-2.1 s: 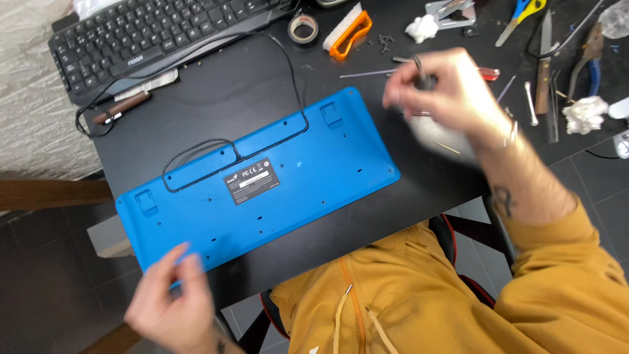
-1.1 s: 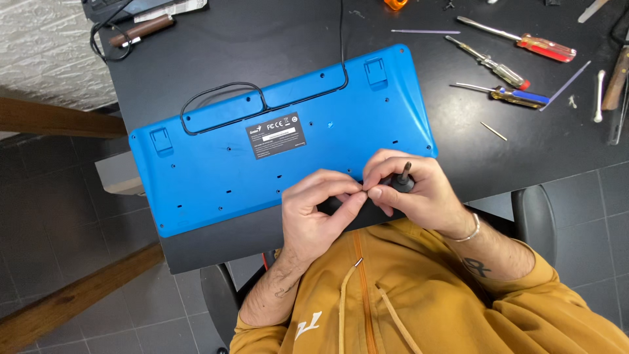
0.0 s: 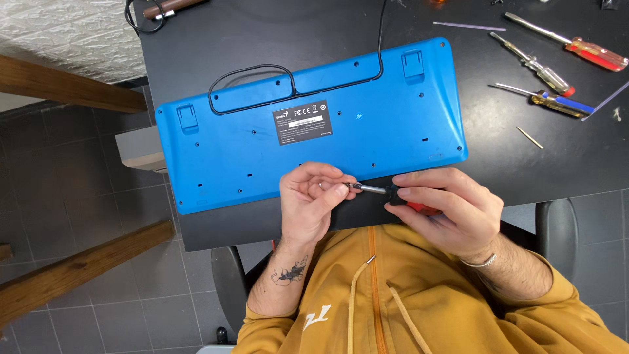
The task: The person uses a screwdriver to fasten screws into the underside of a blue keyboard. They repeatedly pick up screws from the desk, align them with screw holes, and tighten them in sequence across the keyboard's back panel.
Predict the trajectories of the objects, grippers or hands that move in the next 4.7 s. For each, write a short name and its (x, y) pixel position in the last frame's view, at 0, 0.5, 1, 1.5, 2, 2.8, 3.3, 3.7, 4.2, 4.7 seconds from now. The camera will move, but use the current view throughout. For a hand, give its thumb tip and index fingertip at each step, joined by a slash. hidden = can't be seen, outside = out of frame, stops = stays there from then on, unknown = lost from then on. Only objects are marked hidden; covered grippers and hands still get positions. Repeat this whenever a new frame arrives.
stubby red and black screwdriver: (395, 195) (392, 194) (390, 193) (393, 196) (398, 193) (501, 141) (483, 141) (472, 138) (472, 131) (479, 139)
small black screw: (348, 185) (348, 185) (348, 186) (350, 196) (360, 195) (467, 137) hidden hidden hidden hidden
left hand: (345, 187)/(339, 172) (347, 188)/(339, 175) (348, 191)/(340, 177) (353, 198)/(349, 186) (359, 197)/(356, 190) (419, 178)/(455, 131) (424, 179)/(470, 131) (423, 176)/(465, 132) (472, 155)/(475, 123) (475, 150)/(481, 144)
right hand: (388, 202)/(399, 194) (389, 199)/(396, 194) (389, 202)/(393, 195) (385, 202)/(392, 191) (388, 204)/(396, 183) (508, 144)/(504, 132) (523, 144)/(486, 139) (508, 145)/(485, 143) (446, 140)/(492, 89) (482, 154)/(517, 143)

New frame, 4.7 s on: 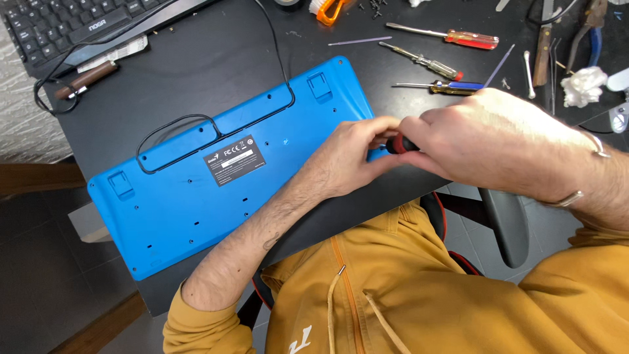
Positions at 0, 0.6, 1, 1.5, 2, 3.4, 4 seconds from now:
stubby red and black screwdriver: (398, 145) (396, 142) (398, 148) (396, 142) (393, 148) (383, 151) (388, 148)
left hand: (397, 155)/(400, 148) (405, 164)/(402, 144) (399, 154)/(398, 153) (403, 164)/(400, 136) (382, 167)/(380, 123) (346, 181)/(326, 86) (345, 181)/(326, 84)
right hand: (404, 157)/(429, 141) (401, 164)/(433, 140) (397, 164)/(424, 138) (385, 158)/(437, 140) (399, 156)/(423, 141) (377, 160)/(378, 137) (384, 157)/(409, 143)

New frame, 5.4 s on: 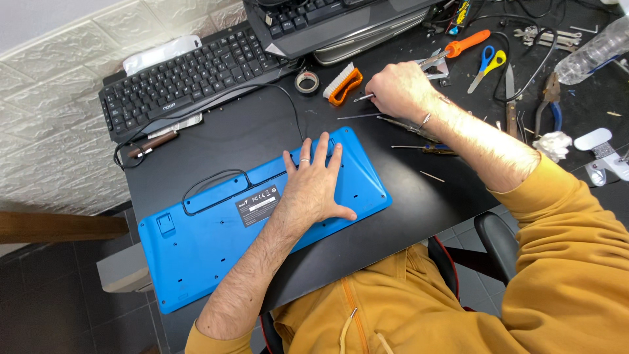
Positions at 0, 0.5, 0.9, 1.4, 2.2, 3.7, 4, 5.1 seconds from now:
stubby red and black screwdriver: (374, 94) (390, 100) (403, 181) (397, 181) (379, 182) (388, 169) (377, 158) (293, 136)
small black screw: hidden hidden (375, 179) (375, 174) (347, 163) (368, 148) (337, 155) hidden
left hand: (355, 223)/(337, 144) (352, 205)/(333, 134) (369, 181)/(376, 170) (366, 174)/(373, 178) (341, 153)/(346, 147) (339, 149)/(339, 119) (261, 124)/(259, 104) (292, 198)/(289, 149)
right hand: (373, 93)/(376, 99) (363, 105)/(363, 101) (381, 182)/(375, 176) (384, 180)/(376, 179) (360, 182)/(371, 169) (395, 166)/(375, 157) (374, 164)/(386, 148) (314, 142)/(300, 148)

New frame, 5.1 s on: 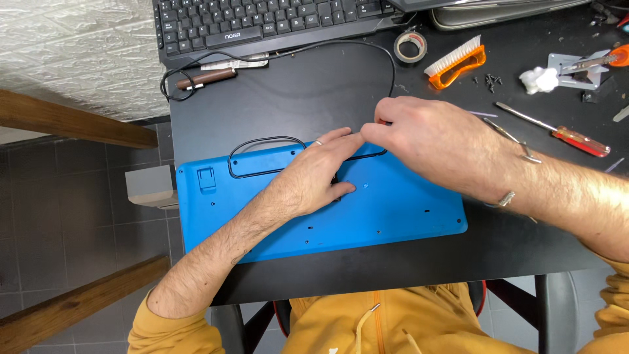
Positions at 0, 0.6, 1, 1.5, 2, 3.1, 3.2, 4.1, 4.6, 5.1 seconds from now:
stubby red and black screwdriver: (383, 124) (373, 125) (373, 123) (368, 121) (362, 120) hidden hidden hidden hidden hidden
left hand: (355, 192)/(370, 136) (361, 196)/(368, 142) (363, 196)/(367, 139) (360, 153)/(369, 127) (375, 137)/(368, 132) (381, 157)/(370, 132) (377, 150)/(365, 131) (379, 153)/(367, 135) (355, 187)/(346, 140) (359, 187)/(345, 141)
right hand: (407, 138)/(388, 142) (394, 138)/(379, 141) (394, 136)/(381, 139) (346, 141)/(375, 108) (367, 120)/(378, 97) (353, 135)/(386, 123) (347, 133)/(388, 118) (355, 137)/(389, 120) (356, 146)/(359, 130) (350, 125)/(365, 126)

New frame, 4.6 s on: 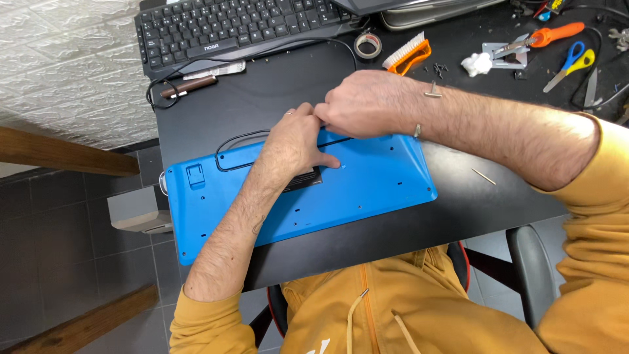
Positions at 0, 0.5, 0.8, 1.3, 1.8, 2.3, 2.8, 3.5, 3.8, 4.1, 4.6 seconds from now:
stubby red and black screwdriver: hidden hidden hidden hidden (390, 51) (478, 75) (439, 57) (458, 78) (454, 209) (420, 258) (386, 255)
small black screw: hidden hidden hidden hidden hidden hidden hidden hidden hidden (399, 261) (360, 252)
left hand: (336, 170)/(323, 130) (339, 169)/(322, 131) (336, 166)/(320, 132) (340, 168)/(320, 129) (339, 166)/(321, 124) (338, 166)/(321, 124) (338, 166)/(320, 128) (347, 153)/(336, 106) (413, 236)/(415, 203) (382, 255)/(394, 254) (356, 255)/(361, 250)
right hand: (331, 129)/(332, 116) (325, 113)/(337, 113) (327, 107)/(338, 113) (327, 99)/(340, 101) (370, 59)/(391, 59) (457, 86)/(459, 69) (428, 66)/(435, 66) (443, 96)/(444, 96) (431, 211)/(430, 219) (397, 268)/(403, 271) (386, 260)/(376, 249)

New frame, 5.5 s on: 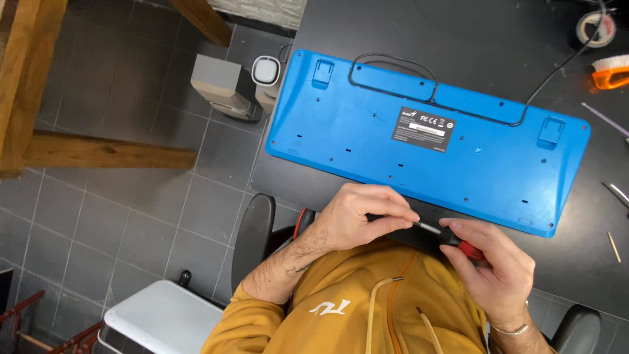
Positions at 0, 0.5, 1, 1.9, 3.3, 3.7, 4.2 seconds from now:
stubby red and black screwdriver: (451, 237) (446, 240) (451, 235) (314, 39) hidden (272, 17) (273, 21)
left hand: (410, 220)/(418, 216) (408, 227)/(414, 224) (405, 230)/(407, 227) (308, 104)/(301, 34) (285, 59)/(274, 21) (272, 34)/(284, 23) (285, 40)/(292, 36)
right hand: (442, 244)/(453, 230) (444, 245)/(447, 227) (444, 248)/(460, 224) (322, 46)/(311, 35) (252, 26)/(287, 1) (268, 19)/(286, 4) (271, 30)/(279, 11)

